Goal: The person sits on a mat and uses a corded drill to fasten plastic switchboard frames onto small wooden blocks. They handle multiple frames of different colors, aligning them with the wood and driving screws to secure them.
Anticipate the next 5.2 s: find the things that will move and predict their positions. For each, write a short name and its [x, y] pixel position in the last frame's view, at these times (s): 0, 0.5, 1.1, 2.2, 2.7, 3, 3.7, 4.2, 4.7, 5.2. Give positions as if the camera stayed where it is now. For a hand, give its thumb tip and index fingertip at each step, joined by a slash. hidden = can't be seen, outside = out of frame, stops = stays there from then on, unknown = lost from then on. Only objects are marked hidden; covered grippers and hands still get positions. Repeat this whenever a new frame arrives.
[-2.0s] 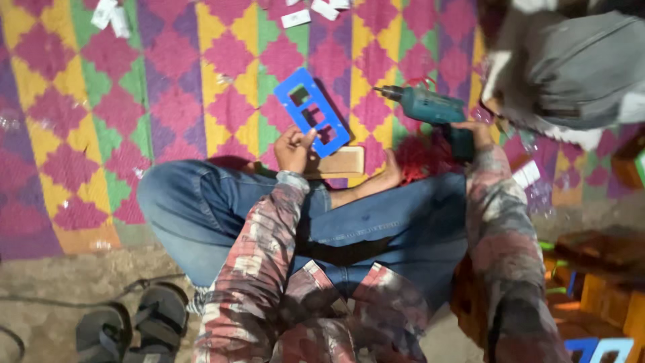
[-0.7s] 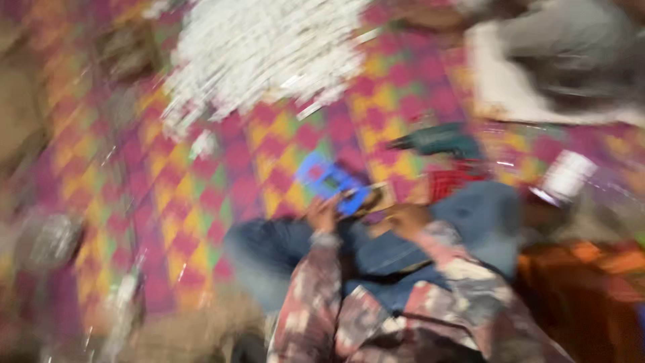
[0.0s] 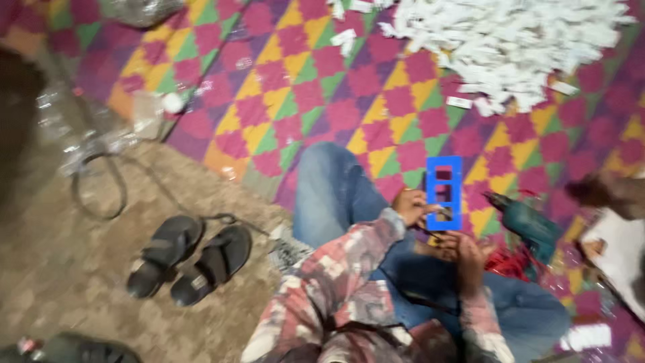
blue three-hole switchboard frame: [443, 193] [410, 170] [412, 164] [422, 174] [419, 193] [419, 174] [416, 168] [415, 159] [418, 162] [425, 165]
left hand: [437, 207]/[426, 209] [402, 185]/[393, 183] [404, 177]/[400, 178] [415, 181]/[411, 184] [418, 197]/[415, 200] [419, 182]/[416, 184] [412, 170]/[407, 174] [397, 168]/[392, 171] [403, 171]/[387, 175] [410, 171]/[401, 175]
right hand: [460, 235]/[444, 231] [430, 207]/[422, 211] [421, 196]/[418, 193] [407, 198]/[408, 194] [395, 194]/[396, 188] [413, 214]/[413, 209] [423, 196]/[427, 191] [427, 196]/[437, 190] [426, 193]/[425, 188] [430, 194]/[434, 191]

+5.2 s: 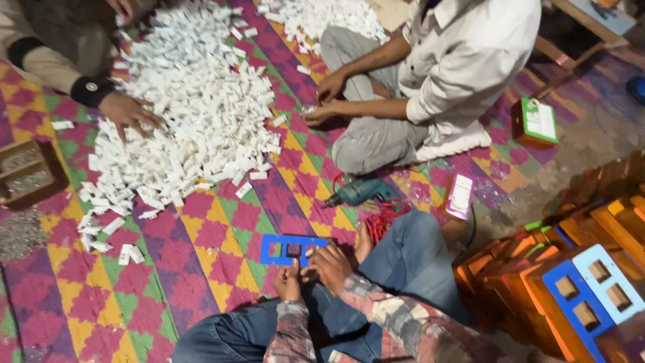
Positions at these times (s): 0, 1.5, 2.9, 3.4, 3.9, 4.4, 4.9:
left hand: [294, 259]/[294, 269] [306, 258]/[306, 264] [296, 266]/[299, 262] [297, 259]/[299, 254] [298, 253]/[302, 248] stops
right hand: [314, 267]/[314, 263] [334, 252]/[337, 252] [327, 252]/[324, 248] [321, 250]/[320, 246] [323, 243]/[320, 238] [326, 244]/[323, 241] [330, 243]/[326, 241]

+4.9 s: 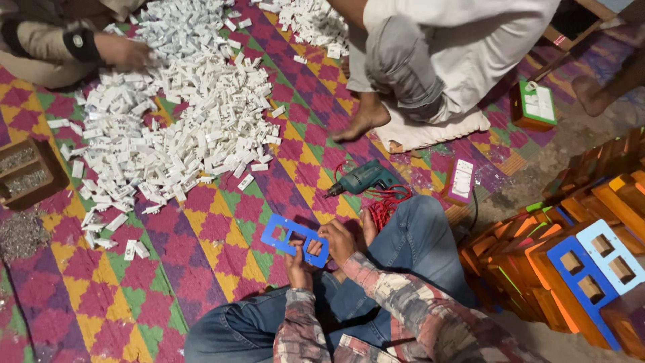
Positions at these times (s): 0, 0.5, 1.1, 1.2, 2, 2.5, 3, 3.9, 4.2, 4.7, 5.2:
blue three-hole switchboard frame: [295, 240] [298, 247] [324, 239] [325, 238] [310, 250] [310, 251] [313, 251] [304, 255] [310, 250] [315, 258] [312, 262]
left hand: [297, 247]/[300, 242] [309, 246]/[309, 245] [331, 249]/[330, 246] [333, 247]/[333, 245] [313, 257]/[315, 255] [315, 256]/[315, 254] [315, 258]/[315, 256] [322, 250]/[320, 244] [309, 255]/[307, 252] [296, 264]/[295, 259] [296, 263]/[294, 258]
right hand: [326, 235]/[322, 232] [305, 240]/[305, 240] [261, 265]/[258, 263] [258, 258]/[254, 255] [307, 228]/[302, 234] [299, 232]/[297, 235] [307, 223]/[307, 229] [274, 237]/[269, 226] [314, 231]/[313, 231] [318, 239]/[316, 238] [305, 253]/[304, 242]

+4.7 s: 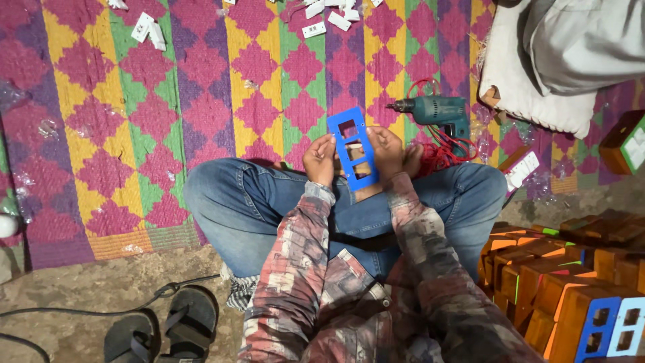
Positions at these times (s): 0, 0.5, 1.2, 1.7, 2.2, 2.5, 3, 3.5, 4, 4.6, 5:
blue three-hole switchboard frame: [353, 148] [351, 150] [338, 128] [365, 148] [348, 141] [357, 152] [359, 152] [364, 139] [355, 102] [226, 22] [245, 4]
open wooden box: [348, 158] [348, 158] [348, 158] [348, 158] [348, 158] [348, 158] [373, 157] [370, 139] [351, 88] [216, 22] [221, 9]
left hand: [332, 141]/[332, 135] [332, 140]/[332, 134] [334, 140]/[334, 135] [340, 148]/[336, 142] [344, 152]/[332, 144] [339, 149]/[313, 138] [340, 151]/[317, 135] [357, 141]/[330, 124] [345, 117]/[322, 100] [215, 30]/[198, 15] [216, 25]/[194, 14]
right hand: [368, 132]/[365, 130] [356, 136]/[364, 125] [329, 129]/[332, 129] [295, 116]/[298, 102] [356, 164]/[363, 125] [370, 169]/[366, 131] [364, 170]/[374, 130] [374, 164]/[377, 134] [346, 145]/[370, 109] [355, 172]/[361, 161] [362, 160]/[367, 150]

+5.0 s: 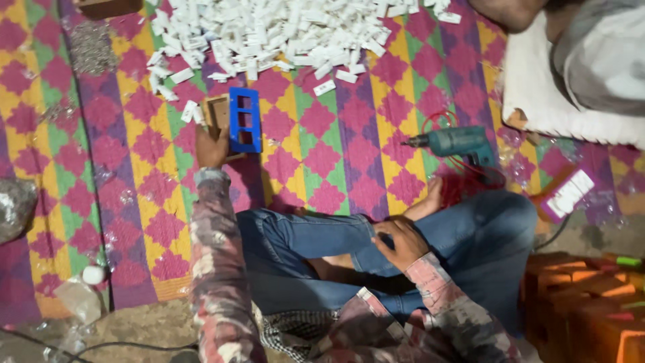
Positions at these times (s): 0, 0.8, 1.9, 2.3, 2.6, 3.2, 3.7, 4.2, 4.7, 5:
blue three-hole switchboard frame: [245, 120] [226, 116] hidden hidden hidden [201, 134] stops
open wooden box: [226, 126] [207, 135] stops
wooden box with purple frame: hidden hidden outside outside outside [527, 247] [345, 181] [354, 191] [359, 188] [359, 186]
left hand: [227, 128]/[209, 122] [247, 139]/[218, 120] [458, 205]/[470, 173] [490, 231]/[498, 202] [488, 225]/[492, 197] [321, 215]/[309, 197] [332, 213]/[315, 179] [338, 211]/[327, 179] [344, 214]/[326, 181] [345, 214]/[329, 180]
right hand: [375, 240]/[379, 228] [370, 247]/[373, 238] [468, 283]/[480, 271] outside outside [494, 280]/[555, 258] [368, 191]/[351, 172] [407, 158]/[405, 136] [469, 156]/[473, 143] [469, 160]/[466, 152]

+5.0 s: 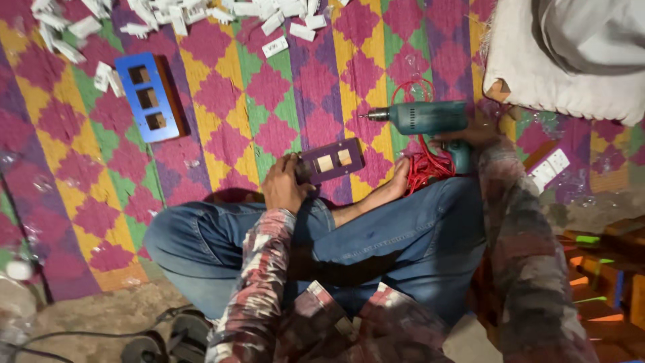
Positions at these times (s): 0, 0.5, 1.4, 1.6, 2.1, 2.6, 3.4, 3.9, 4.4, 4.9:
teal corded drill: [427, 118] [409, 122] [395, 149] [395, 147] [390, 151] [394, 143] [402, 140] [403, 173] stops
left hand: [311, 191]/[294, 155] [321, 184]/[306, 145] [322, 176]/[313, 145] [323, 176]/[314, 144] [324, 176]/[313, 143] [321, 169]/[315, 145] [321, 171]/[312, 144] [321, 166]/[311, 142] stops
right hand: [438, 140]/[436, 132] [413, 153]/[422, 116] [396, 183]/[403, 148] [396, 182]/[405, 148] [397, 186]/[397, 143] [401, 175]/[395, 135] [409, 181]/[412, 152] [417, 216]/[412, 186] [408, 212]/[405, 187] [419, 209]/[409, 178]

